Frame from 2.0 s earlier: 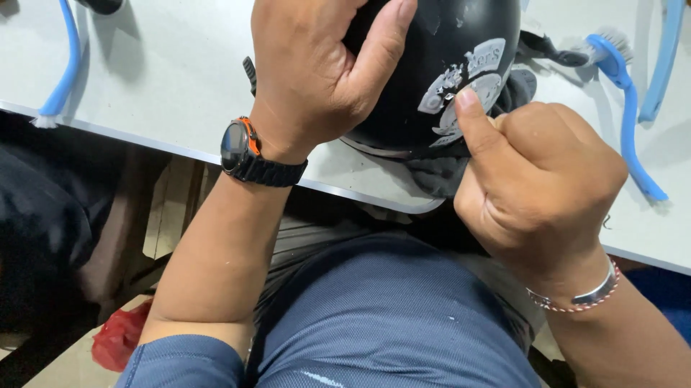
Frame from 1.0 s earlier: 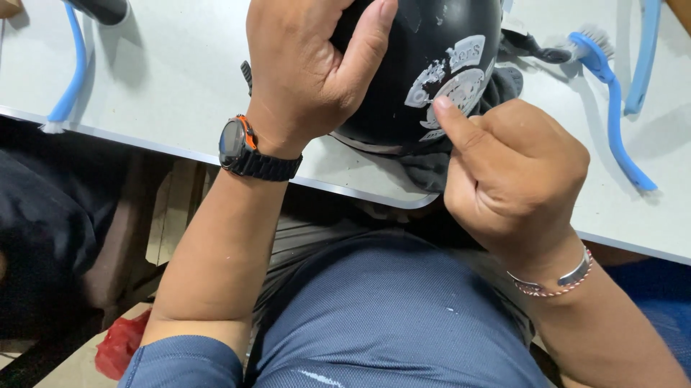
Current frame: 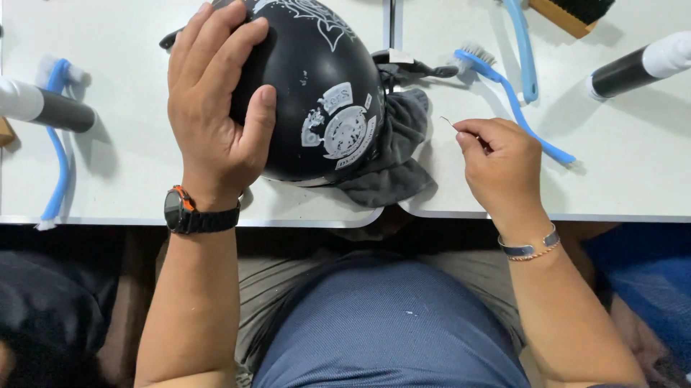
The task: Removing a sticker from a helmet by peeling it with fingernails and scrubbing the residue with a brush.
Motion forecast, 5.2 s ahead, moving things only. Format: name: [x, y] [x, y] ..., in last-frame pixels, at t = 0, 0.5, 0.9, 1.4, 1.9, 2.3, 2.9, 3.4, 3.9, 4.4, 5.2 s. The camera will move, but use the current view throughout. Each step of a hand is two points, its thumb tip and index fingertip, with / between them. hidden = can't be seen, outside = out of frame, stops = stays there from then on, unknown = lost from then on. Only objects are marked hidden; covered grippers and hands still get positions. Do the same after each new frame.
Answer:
thin metal pick tool: [453, 127] [440, 123] [367, 120] [333, 109] [333, 109] [324, 125] [323, 121] [327, 126] stops
left hand: [266, 85]/[263, 27] [266, 88]/[258, 30] [266, 87]/[255, 32] [268, 88]/[255, 34] [259, 88]/[254, 37] [262, 87]/[256, 40] [261, 88]/[255, 40] [262, 90]/[255, 41] [265, 90]/[256, 51] [267, 89]/[256, 55] [267, 89]/[256, 63]
right hand: [466, 137]/[453, 131] [451, 133]/[442, 127] [367, 128]/[360, 112] [351, 120]/[337, 109] [350, 118]/[338, 114] [347, 131]/[329, 128] [346, 126]/[326, 124] [348, 127]/[334, 128] [346, 127]/[333, 129] [347, 129]/[330, 131] [351, 125]/[334, 130]

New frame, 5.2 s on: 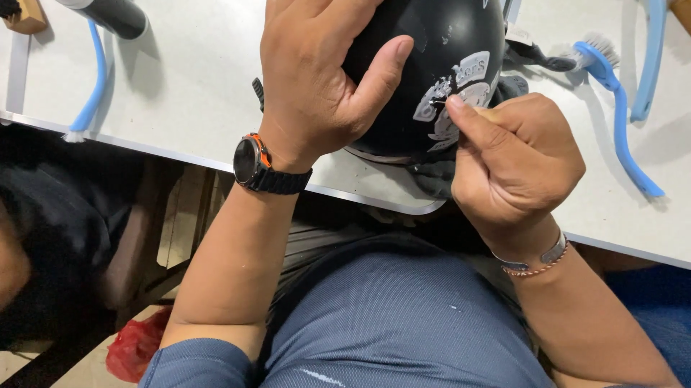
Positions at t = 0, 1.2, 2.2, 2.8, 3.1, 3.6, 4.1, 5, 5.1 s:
thin metal pick tool: [443, 100] hidden hidden hidden hidden hidden [515, 157] [458, 105] [456, 107]
right hand: [468, 102]/[454, 104] [458, 122]/[463, 88] [459, 190]/[453, 140] [448, 174]/[423, 109] [467, 154]/[451, 80] [429, 183]/[406, 157] [513, 172]/[517, 133] [484, 120]/[473, 107] [485, 121]/[471, 111]

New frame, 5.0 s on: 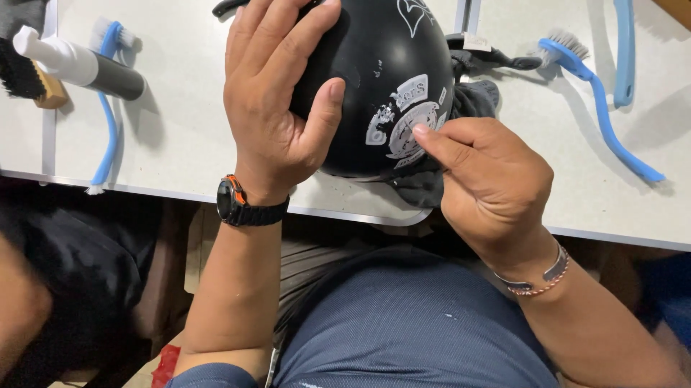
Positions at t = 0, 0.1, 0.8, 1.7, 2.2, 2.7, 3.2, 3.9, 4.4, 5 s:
thin metal pick tool: [410, 126] [408, 128] [409, 127] [523, 87] [478, 147] [458, 135] [451, 139] stops
right hand: [439, 135]/[421, 128] [440, 137]/[420, 131] [459, 135]/[418, 129] [524, 93]/[513, 58] [483, 152]/[468, 133] [462, 142]/[453, 105] [456, 150]/[448, 112] [451, 153]/[447, 117] [451, 149]/[448, 116] [446, 148]/[442, 114]

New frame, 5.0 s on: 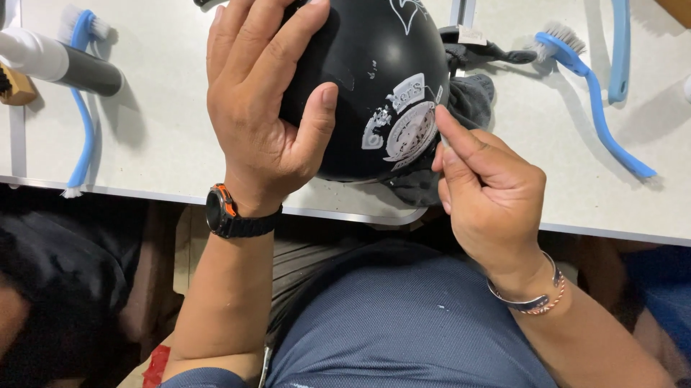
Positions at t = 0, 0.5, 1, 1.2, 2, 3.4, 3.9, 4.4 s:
thin metal pick tool: [445, 141] [448, 135] [443, 136] [442, 138] [426, 148] [425, 140] [407, 114] [408, 113]
right hand: [444, 149]/[441, 114] [449, 142]/[446, 109] [442, 145]/[439, 111] [441, 146]/[438, 112] [428, 151]/[421, 119] [429, 146]/[422, 119] [423, 143]/[418, 118] [423, 142]/[417, 120]

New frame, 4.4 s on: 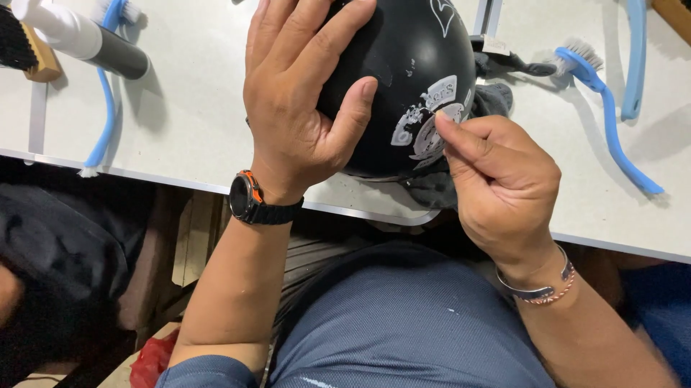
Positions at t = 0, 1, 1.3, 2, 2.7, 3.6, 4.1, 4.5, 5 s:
thin metal pick tool: [434, 113] [434, 112] [434, 111] [434, 115] [431, 119] [422, 128] [426, 124] [434, 115] [430, 117]
right hand: [445, 142]/[443, 120] [444, 142]/[448, 120] [441, 142]/[442, 121] [440, 138]/[439, 120] [440, 143]/[438, 126] [436, 149]/[428, 137] [437, 146]/[432, 132] [448, 140]/[444, 123] [447, 136]/[440, 122]

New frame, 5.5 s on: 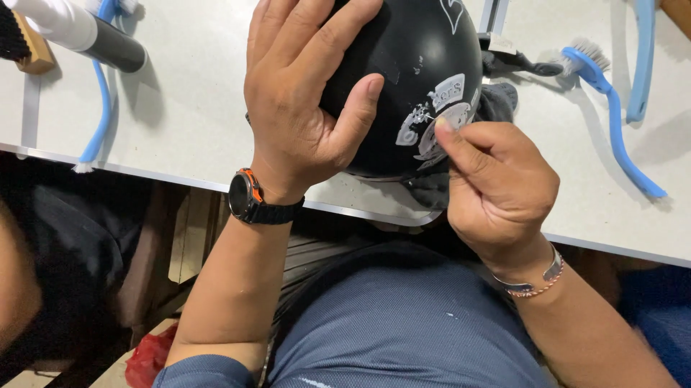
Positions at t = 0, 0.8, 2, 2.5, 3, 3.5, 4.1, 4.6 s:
thin metal pick tool: [433, 119] [422, 130] [425, 123] [421, 127] [433, 114] [424, 125] [430, 125] [434, 121]
right hand: [449, 137]/[440, 128] [469, 153]/[434, 138] [460, 130]/[437, 129] [452, 138]/[431, 133] [462, 124]/[440, 121] [477, 131]/[435, 130] [485, 133]/[439, 129] [493, 126]/[444, 123]

